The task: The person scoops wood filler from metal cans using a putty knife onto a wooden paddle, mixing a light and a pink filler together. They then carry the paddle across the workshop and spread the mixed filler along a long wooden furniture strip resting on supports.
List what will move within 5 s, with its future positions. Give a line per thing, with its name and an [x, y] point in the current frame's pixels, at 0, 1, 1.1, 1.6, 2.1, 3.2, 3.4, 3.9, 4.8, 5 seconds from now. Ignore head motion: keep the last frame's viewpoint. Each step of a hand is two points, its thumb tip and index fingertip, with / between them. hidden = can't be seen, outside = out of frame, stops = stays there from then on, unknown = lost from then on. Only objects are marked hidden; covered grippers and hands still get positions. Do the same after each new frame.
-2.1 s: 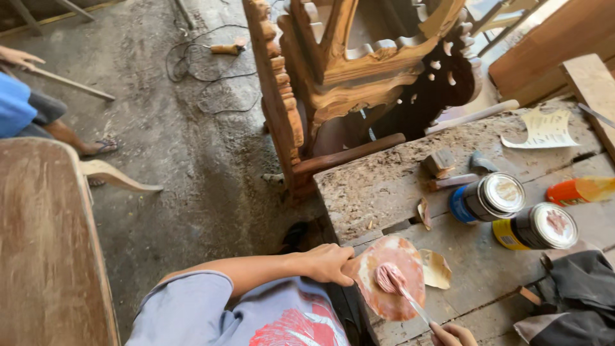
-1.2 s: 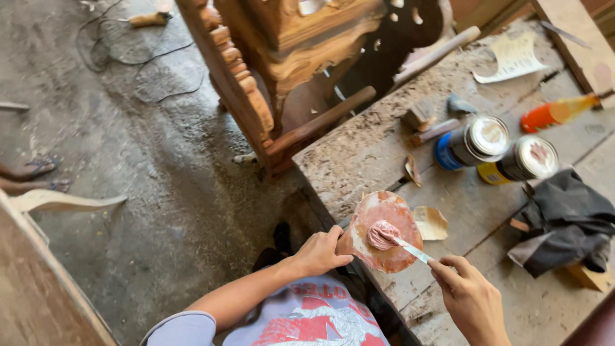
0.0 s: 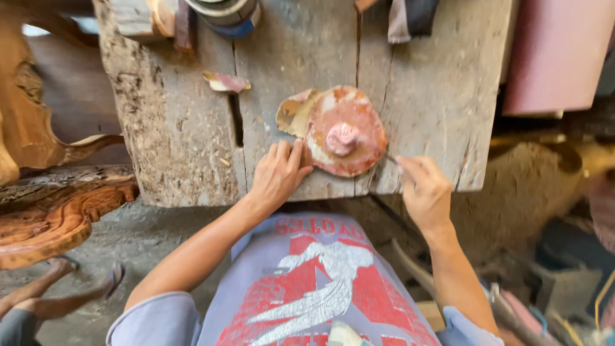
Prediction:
round wooden paddle with pink filler: [345, 132] [340, 136] [340, 135] [343, 136] [344, 135] [342, 135] [342, 135] [344, 135] [354, 121] [353, 120]
black-handled knife: [390, 159] [350, 187] [369, 165] [364, 163] [359, 166] [355, 174] [360, 160] [385, 145] [385, 127] [384, 123]
left hand: [309, 172]/[300, 141] [303, 174]/[294, 145] [302, 174]/[293, 144] [303, 174]/[295, 147] [306, 174]/[297, 145] [305, 174]/[296, 149] [304, 175]/[296, 146] [305, 176]/[298, 148] [324, 141]/[317, 129] [322, 146]/[314, 126]
right hand: [400, 172]/[394, 160] [352, 199]/[356, 189] [367, 190]/[369, 183] [368, 179]/[365, 174] [369, 178]/[366, 171] [368, 185]/[370, 177] [373, 176]/[376, 167] [390, 165]/[390, 155] [375, 124]/[366, 113] [387, 114]/[376, 104]

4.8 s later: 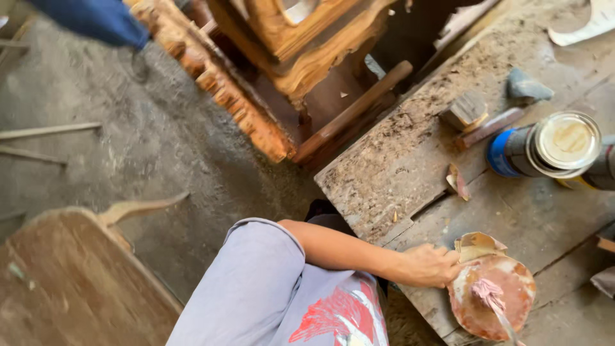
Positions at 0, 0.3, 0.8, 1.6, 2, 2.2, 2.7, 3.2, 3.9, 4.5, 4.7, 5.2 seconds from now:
round wooden paddle with pink filler: [492, 296] [493, 296] [489, 299] [481, 296] stops
black-handled knife: [505, 325] [516, 325] [528, 334] [487, 332] [472, 334] [438, 303] [476, 314] [502, 328] [465, 326] [473, 321] [493, 336] [479, 318]
left hand: [449, 279]/[453, 267] [444, 280]/[456, 264] [436, 292]/[450, 274] [426, 288]/[436, 268] [421, 287]/[431, 268] stops
right hand: [499, 313]/[501, 299] [525, 323]/[525, 308] outside/[533, 343] outside outside [424, 314]/[432, 314] [473, 345]/[474, 338] outside/[489, 341] outside/[471, 345] [478, 339]/[487, 335] outside outside

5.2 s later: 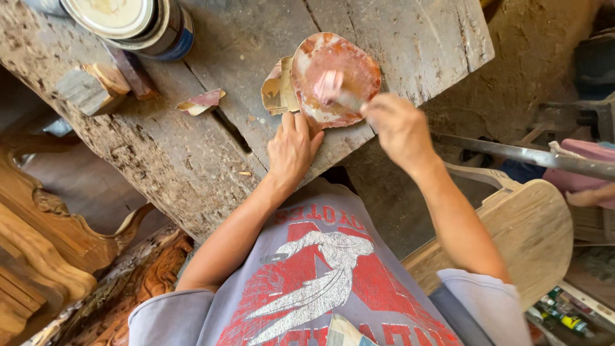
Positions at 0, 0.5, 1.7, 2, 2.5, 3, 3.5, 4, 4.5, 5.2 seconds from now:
round wooden paddle with pink filler: [335, 80] [335, 80] [327, 85] [327, 87] [330, 85] [418, 113] [467, 183] [464, 181] [491, 182] [503, 252]
black-handled knife: [349, 101] [367, 77] [374, 99] [356, 112] [360, 108] [514, 166] [498, 261] [443, 279] [442, 275] [514, 265]
left hand: [323, 135]/[303, 123] [322, 135]/[303, 123] [317, 135]/[291, 115] [318, 138]/[294, 117] [320, 128]/[311, 134] [396, 150]/[385, 158] [453, 191]/[439, 192] [460, 184]/[448, 186] [494, 188]/[479, 190] [496, 245]/[490, 247]
right hand: [381, 110]/[378, 106] [391, 97]/[378, 97] [384, 116]/[385, 105] [373, 132]/[368, 121] [382, 138]/[370, 120] [495, 168]/[505, 164] [490, 254]/[485, 254] [438, 270]/[433, 266] [437, 267]/[437, 266] [502, 263]/[510, 267]

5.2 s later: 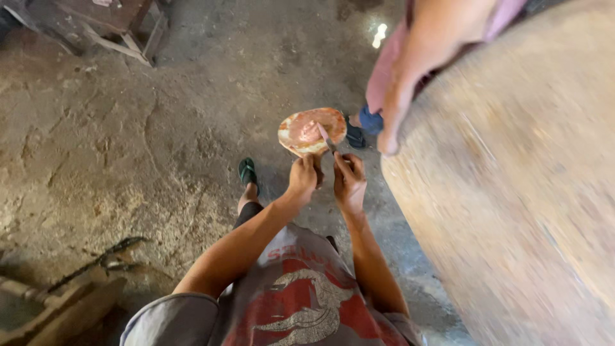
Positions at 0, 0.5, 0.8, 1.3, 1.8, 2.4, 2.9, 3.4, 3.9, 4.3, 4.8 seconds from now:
round wooden paddle with pink filler: [312, 132] [260, 36] outside outside outside outside outside outside stops
black-handled knife: [330, 143] [270, 38] outside outside outside outside outside outside outside outside outside
left hand: [308, 153]/[317, 167] [251, 29]/[261, 43] outside outside outside outside outside outside outside outside outside
right hand: [338, 163]/[337, 152] [278, 54]/[273, 42] outside outside outside outside outside outside outside outside outside

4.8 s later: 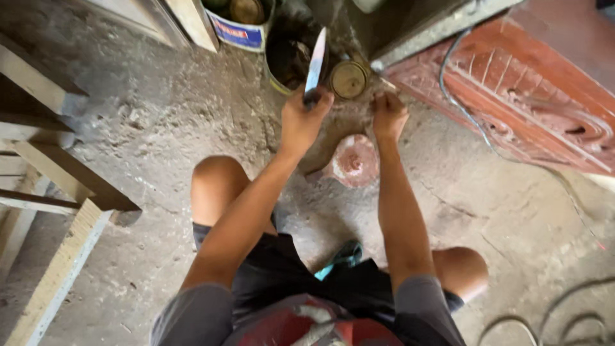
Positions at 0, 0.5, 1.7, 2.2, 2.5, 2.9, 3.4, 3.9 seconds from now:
black-handled knife: [315, 67] [263, 53] [287, 57] [375, 52] [363, 69] [366, 66] [372, 60] [279, 27]
yellow-handled paintbrush: hidden hidden [341, 23] [426, 177] [445, 177] [449, 188] [445, 192] [380, 91]
small round metal can lid: [348, 80] [348, 80] [348, 80] [348, 80] [354, 82] [358, 82] [345, 66] [326, 44]
left hand: [329, 94]/[326, 98] [286, 77]/[285, 75] [306, 87]/[299, 84] [370, 86]/[353, 63] [364, 103]/[342, 69] [363, 105]/[351, 75] [375, 74]/[352, 73] [316, 35]/[317, 38]
right hand: [377, 79]/[371, 85] [347, 64]/[352, 46] [333, 4]/outside [438, 174]/[449, 163] [457, 180]/[469, 169] [462, 189]/[473, 180] [459, 193]/[465, 188] [388, 84]/[393, 76]

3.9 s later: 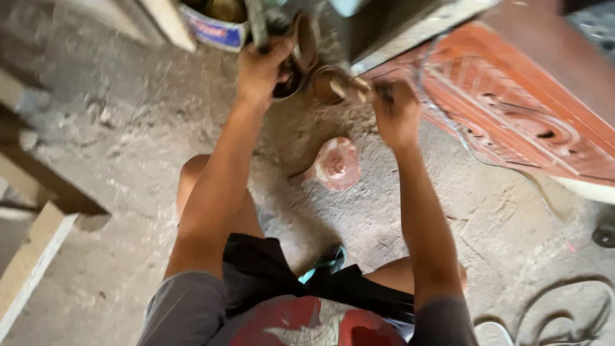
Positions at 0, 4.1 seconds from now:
yellow-handled paintbrush: [359, 89] [347, 174]
left hand: [294, 30]/[296, 35] [333, 56]/[325, 41]
right hand: [367, 82]/[372, 74] [353, 155]/[359, 154]

